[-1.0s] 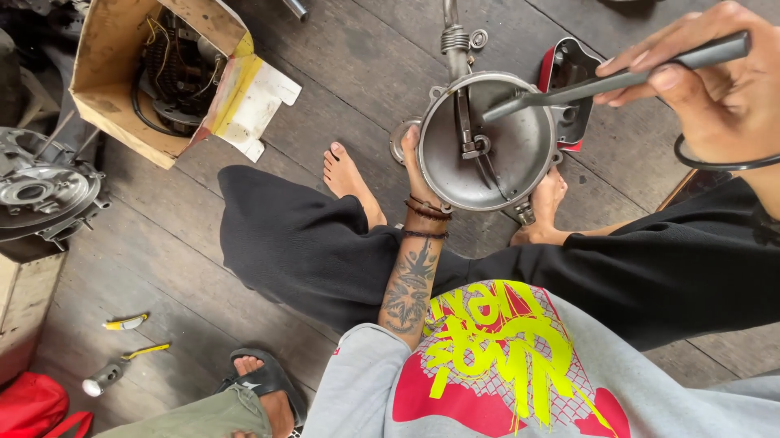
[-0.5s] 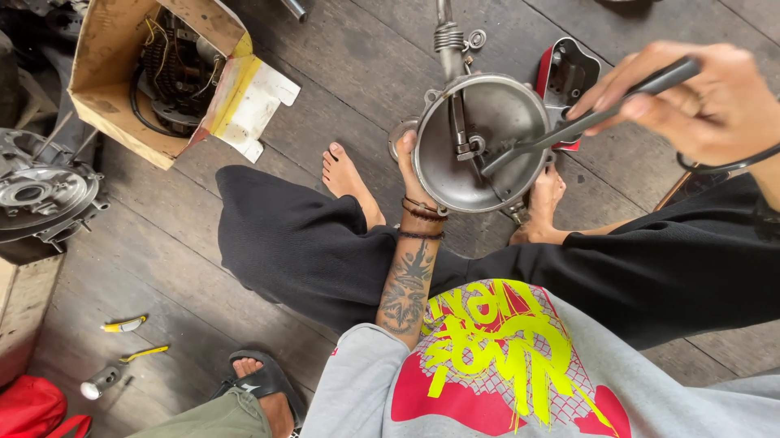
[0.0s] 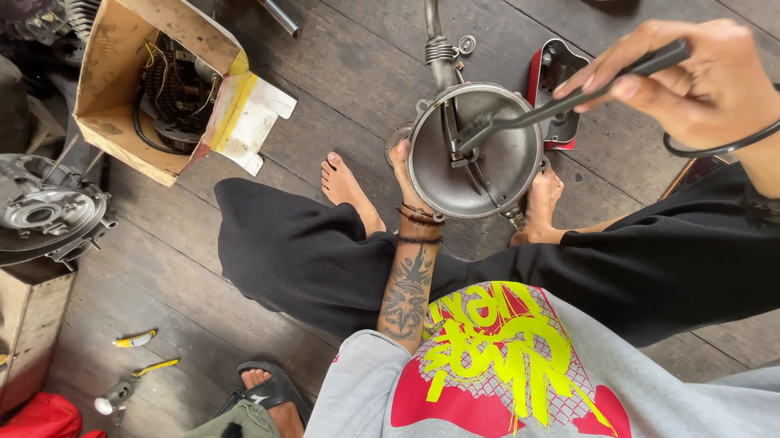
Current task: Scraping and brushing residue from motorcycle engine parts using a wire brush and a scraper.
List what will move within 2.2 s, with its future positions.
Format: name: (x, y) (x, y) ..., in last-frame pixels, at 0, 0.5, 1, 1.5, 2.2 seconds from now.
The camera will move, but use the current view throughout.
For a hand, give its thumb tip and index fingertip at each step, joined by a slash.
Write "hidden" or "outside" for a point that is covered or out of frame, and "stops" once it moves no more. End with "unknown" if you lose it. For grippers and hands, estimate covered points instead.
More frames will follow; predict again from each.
round silver engine clutch cover: (473, 151) (451, 138) (436, 133) (427, 134) (444, 139)
dark-handled wire brush: (570, 101) (539, 131) (496, 183) (505, 169) (552, 113)
left hand: (402, 147)/(431, 131) (382, 149)/(409, 125) (365, 147)/(393, 121) (362, 153)/(386, 128) (394, 162)/(413, 129)
right hand: (615, 83)/(611, 76) (568, 145)/(576, 133) (517, 223)/(536, 224) (538, 213)/(536, 189) (596, 110)/(610, 113)

